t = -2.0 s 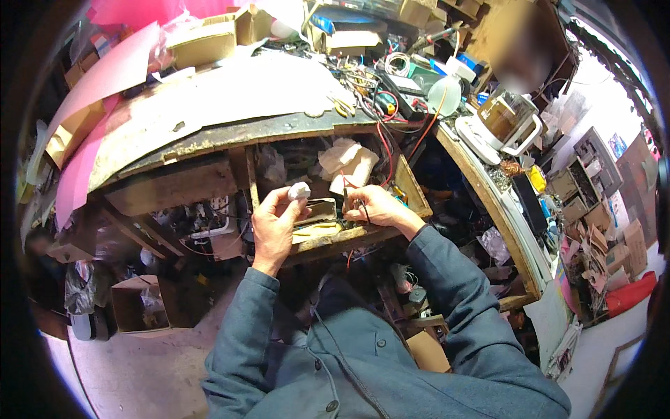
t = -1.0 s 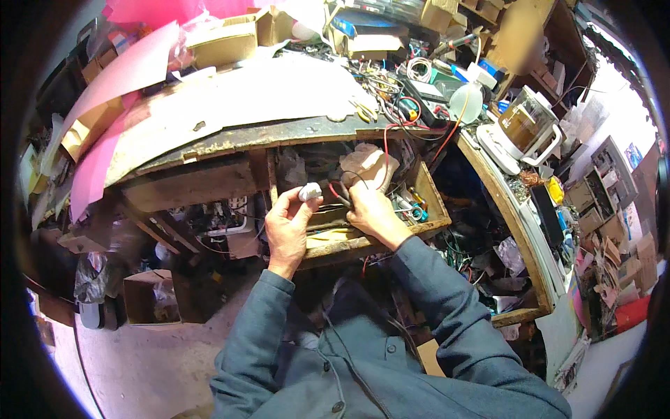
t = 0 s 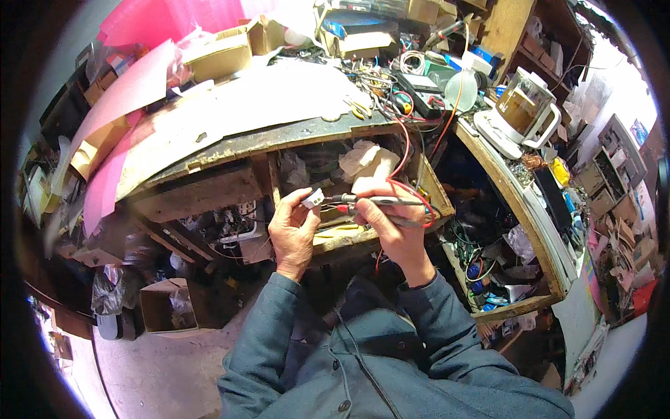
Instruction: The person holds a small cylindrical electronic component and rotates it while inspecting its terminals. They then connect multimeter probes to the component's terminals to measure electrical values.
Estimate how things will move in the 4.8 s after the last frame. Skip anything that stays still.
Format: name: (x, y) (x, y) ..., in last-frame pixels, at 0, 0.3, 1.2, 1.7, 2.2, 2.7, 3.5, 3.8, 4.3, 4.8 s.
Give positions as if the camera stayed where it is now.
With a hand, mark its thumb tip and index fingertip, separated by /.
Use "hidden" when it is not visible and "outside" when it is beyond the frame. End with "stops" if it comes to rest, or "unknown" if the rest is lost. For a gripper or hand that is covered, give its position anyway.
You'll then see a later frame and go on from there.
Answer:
small white cylindrical electronic component: (313, 199) (322, 202) (325, 206) (329, 208) stops
pair of multimeter probes with red and black leads: (372, 205) (376, 230) (378, 236) (372, 241) (371, 242) (372, 237) (371, 237) (372, 237) (371, 229) (386, 227)
left hand: (318, 208)/(309, 190) (325, 213)/(318, 194) (326, 217)/(321, 196) (328, 221)/(323, 198) (325, 223)/(323, 201) (331, 224)/(326, 204) (330, 222)/(326, 204) (328, 223)/(326, 207) (329, 223)/(326, 207) (333, 220)/(329, 204)
right hand: (358, 206)/(359, 196) (351, 227)/(351, 215) (357, 236)/(354, 220) (353, 237)/(349, 222) (352, 237)/(347, 220) (349, 232)/(351, 219) (346, 232)/(349, 220) (347, 232)/(349, 219) (348, 228)/(350, 217) (358, 225)/(360, 215)

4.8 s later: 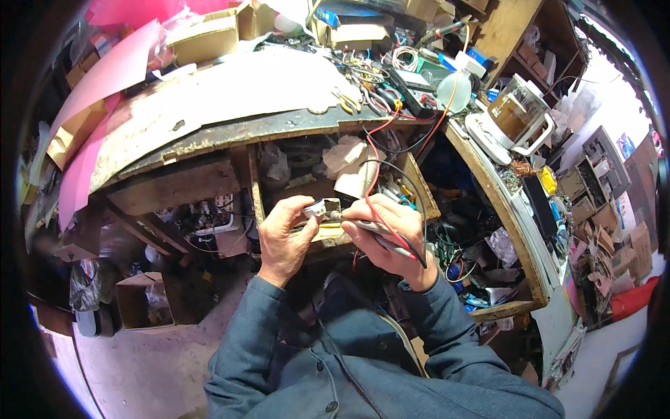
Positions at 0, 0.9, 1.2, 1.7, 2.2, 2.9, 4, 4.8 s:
pair of multimeter probes with red and black leads: (375, 230) (363, 228) (358, 230) (366, 232) (443, 157) (441, 102) (439, 112) (410, 191)
right hand: (345, 227)/(348, 216) (337, 226)/(340, 214) (337, 230)/(339, 215) (339, 231)/(342, 216) (447, 133)/(435, 137) (419, 99)/(437, 108) (428, 102)/(431, 107) (394, 195)/(390, 178)

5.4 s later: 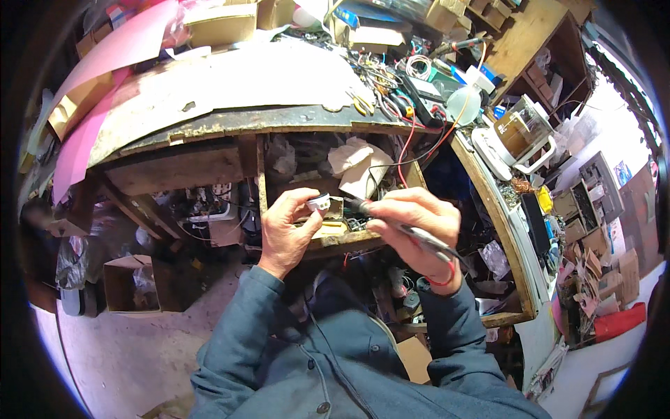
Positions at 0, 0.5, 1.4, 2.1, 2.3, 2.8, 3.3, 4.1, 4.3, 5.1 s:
pair of multimeter probes with red and black leads: (408, 229) (379, 246) (365, 252) (360, 252) (360, 251) (360, 249) (359, 242) stops
right hand: (372, 221)/(377, 203) (346, 236)/(345, 222) (341, 241)/(341, 229) (343, 242)/(338, 226) (338, 238)/(336, 227) (335, 236)/(335, 225) (335, 232)/(336, 224) stops

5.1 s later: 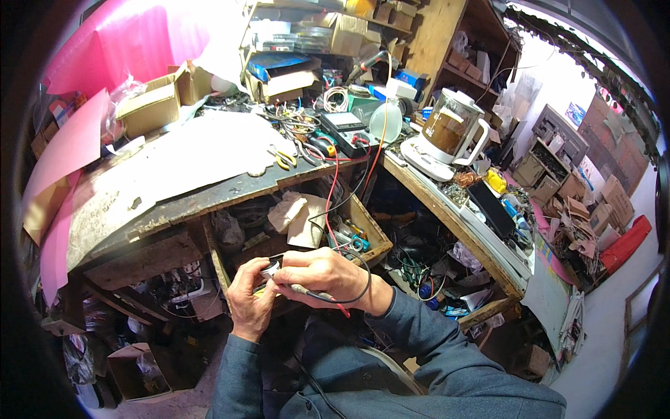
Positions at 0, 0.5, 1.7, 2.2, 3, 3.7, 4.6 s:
pair of multimeter probes with red and black leads: (307, 291) (306, 291) hidden (307, 290) (307, 289) (321, 293) (317, 303)

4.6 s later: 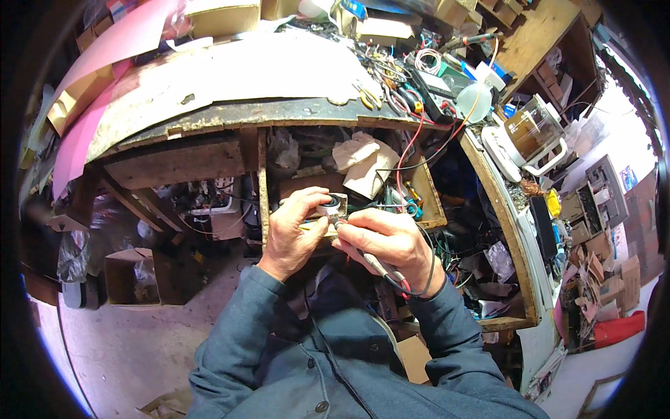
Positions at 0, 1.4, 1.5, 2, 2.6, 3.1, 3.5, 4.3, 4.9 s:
pair of multimeter probes with red and black leads: (372, 259) (357, 256) (357, 256) (358, 254) (356, 253) (357, 251) (358, 250) (361, 248) (421, 218)
right hand: (347, 248)/(347, 236) (347, 250)/(342, 237) (348, 250)/(342, 236) (344, 246)/(336, 229) (343, 244)/(335, 230) (345, 245)/(335, 230) (346, 243)/(336, 229) (344, 242)/(342, 230) (389, 194)/(394, 191)

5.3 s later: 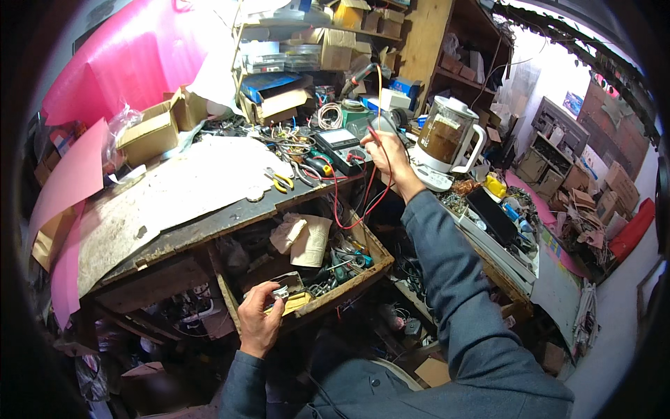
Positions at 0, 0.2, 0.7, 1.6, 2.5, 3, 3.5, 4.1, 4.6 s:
pair of multimeter probes with red and black leads: (378, 142) (372, 147) (366, 144) (353, 144) (359, 138) (372, 131) (349, 272) (323, 313) (321, 322)
right hand: (367, 142)/(364, 141) (365, 152)/(358, 146) (364, 158)/(357, 150) (346, 156)/(358, 152) (351, 153)/(361, 155) (359, 139)/(372, 145) (319, 273)/(316, 260) (304, 312)/(295, 304) (300, 319)/(292, 308)

